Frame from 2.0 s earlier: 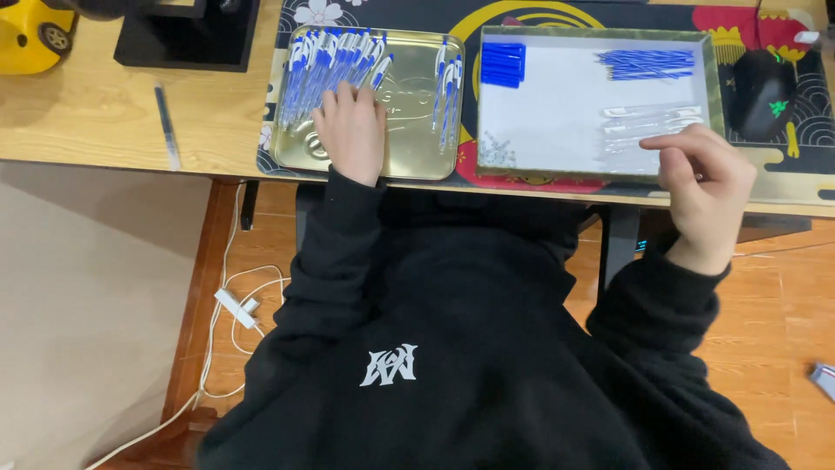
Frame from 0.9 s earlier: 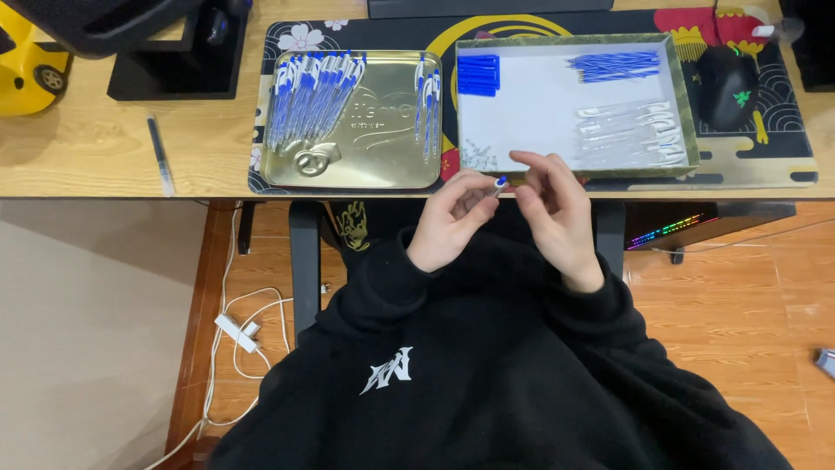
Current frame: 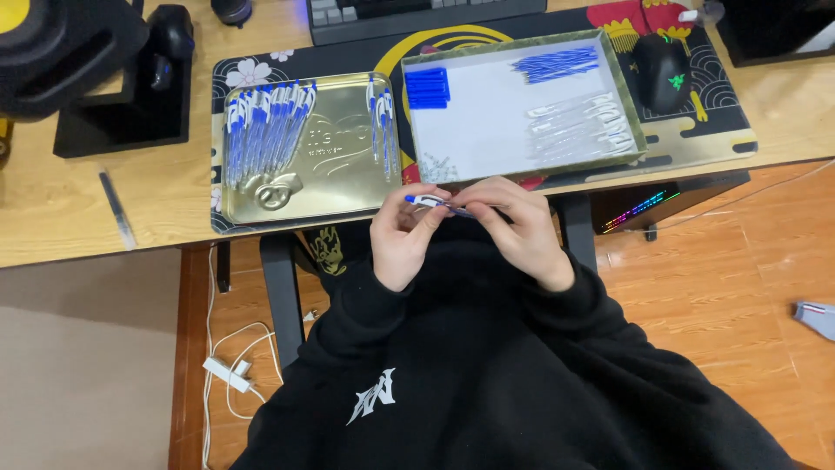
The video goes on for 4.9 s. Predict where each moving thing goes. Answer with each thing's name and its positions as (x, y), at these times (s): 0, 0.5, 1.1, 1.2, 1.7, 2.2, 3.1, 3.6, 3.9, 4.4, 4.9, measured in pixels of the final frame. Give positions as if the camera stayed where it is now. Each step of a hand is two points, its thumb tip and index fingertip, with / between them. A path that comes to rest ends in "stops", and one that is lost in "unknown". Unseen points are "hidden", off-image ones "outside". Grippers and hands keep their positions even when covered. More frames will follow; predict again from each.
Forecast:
clear pen with white clip: (446, 206) (434, 197) (432, 204) (434, 204) (434, 206) (427, 210) (456, 222) (436, 203) (435, 203) (430, 206) (442, 213)
left hand: (443, 208)/(432, 184) (433, 196)/(430, 182) (436, 203)/(433, 189) (437, 203)/(433, 186) (438, 206)/(434, 188) (435, 207)/(433, 200) (461, 225)/(470, 203) (433, 201)/(429, 180) (432, 204)/(424, 185) (426, 204)/(417, 190) (452, 218)/(446, 203)
right hand: (468, 201)/(458, 202) (451, 196)/(438, 194) (451, 201)/(438, 205) (455, 201)/(443, 202) (453, 209)/(441, 208) (449, 210)/(437, 211) (464, 215)/(461, 207) (455, 212)/(447, 204) (453, 209)/(440, 202) (443, 211)/(435, 206) (469, 204)/(450, 196)

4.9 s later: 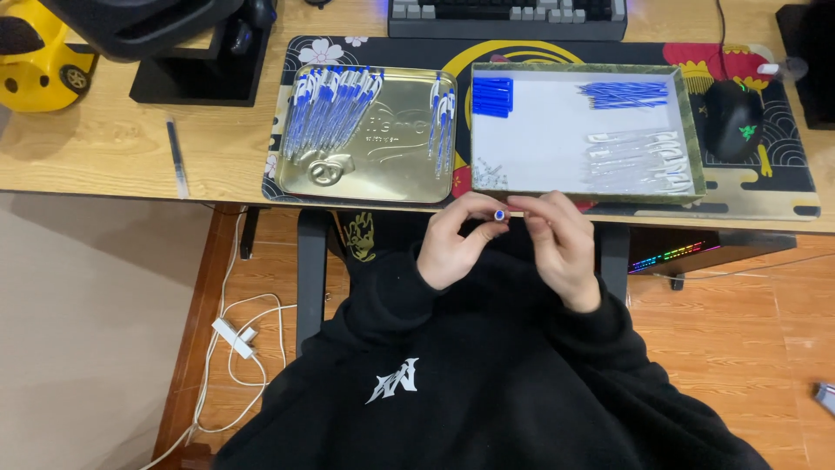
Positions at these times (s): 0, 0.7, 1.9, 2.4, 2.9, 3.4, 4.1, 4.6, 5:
clear pen with white clip: (500, 217) (494, 211) (492, 207) (492, 208) (494, 226) (502, 221) (476, 207) (487, 228) (496, 238)
blue pen plunger: hidden hidden hidden hidden hidden (527, 217) (525, 139) (490, 126) (487, 112)
left hand: (507, 223)/(504, 207) (498, 210)/(503, 202) (482, 204)/(481, 185) (487, 206)/(488, 192) (514, 228)/(514, 213) (510, 225)/(523, 207) (490, 206)/(507, 192) (502, 227)/(520, 216) (511, 239)/(531, 228)
right hand: (531, 211)/(513, 201) (537, 213)/(522, 209) (505, 212)/(493, 202) (508, 217)/(489, 208) (513, 217)/(505, 199) (536, 209)/(534, 209) (532, 140)/(529, 127) (496, 127)/(495, 124) (495, 114)/(497, 109)

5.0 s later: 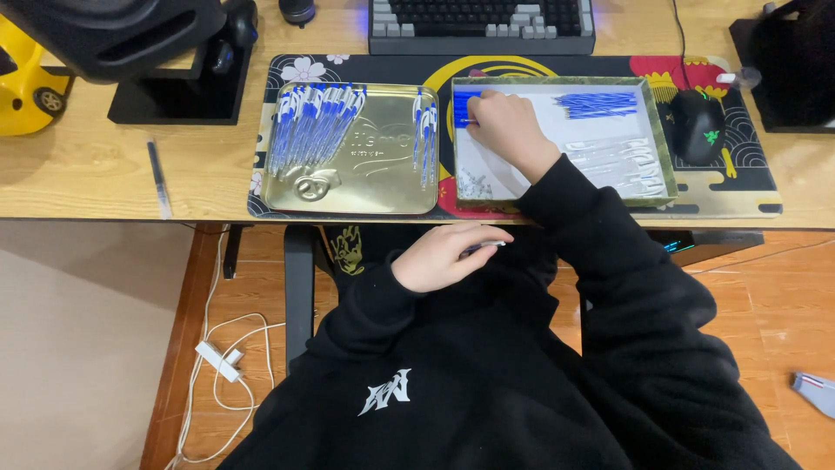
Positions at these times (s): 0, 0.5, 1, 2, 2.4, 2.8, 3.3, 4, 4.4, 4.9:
clear pen with white clip: (480, 245) (480, 254) (504, 193) (573, 58) (490, 103) (466, 153) (474, 128) (474, 138) (624, 102) (638, 129)
blue ink refill: hidden hidden (481, 192) (473, 159) (469, 158) (409, 140) (417, 148) (445, 135) (593, 93) (597, 111)
left hand: (495, 246)/(513, 235) (490, 246)/(501, 231) (459, 197)/(457, 179) (471, 199)/(472, 187) (462, 195)/(462, 183) (410, 169)/(409, 157) (420, 173)/(423, 163) (447, 189)/(444, 161) (441, 185)/(443, 166) (446, 186)/(454, 174)
right hand: (474, 126)/(475, 121) (486, 188)/(477, 183) (508, 193)/(506, 180) (562, 54)/(543, 57) (471, 125)/(469, 125) (464, 172)/(493, 179) (462, 145)/(491, 163) (456, 162)/(451, 154) (601, 94)/(609, 87) (619, 139)/(619, 129)

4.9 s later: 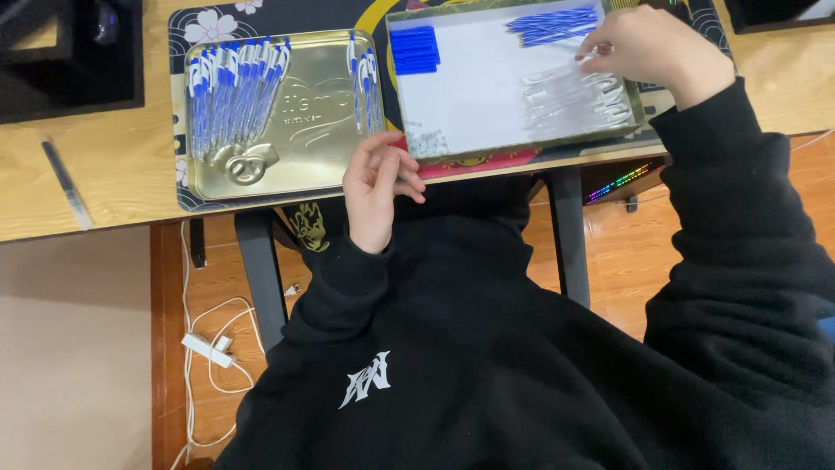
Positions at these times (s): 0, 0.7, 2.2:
clear pen with white clip: (603, 52) (563, 72) (562, 83)
left hand: (395, 151)/(403, 135) (383, 146)/(392, 134) (463, 193)/(472, 182)
right hand: (584, 67)/(582, 55) (575, 77)/(569, 64) (465, 178)/(447, 166)

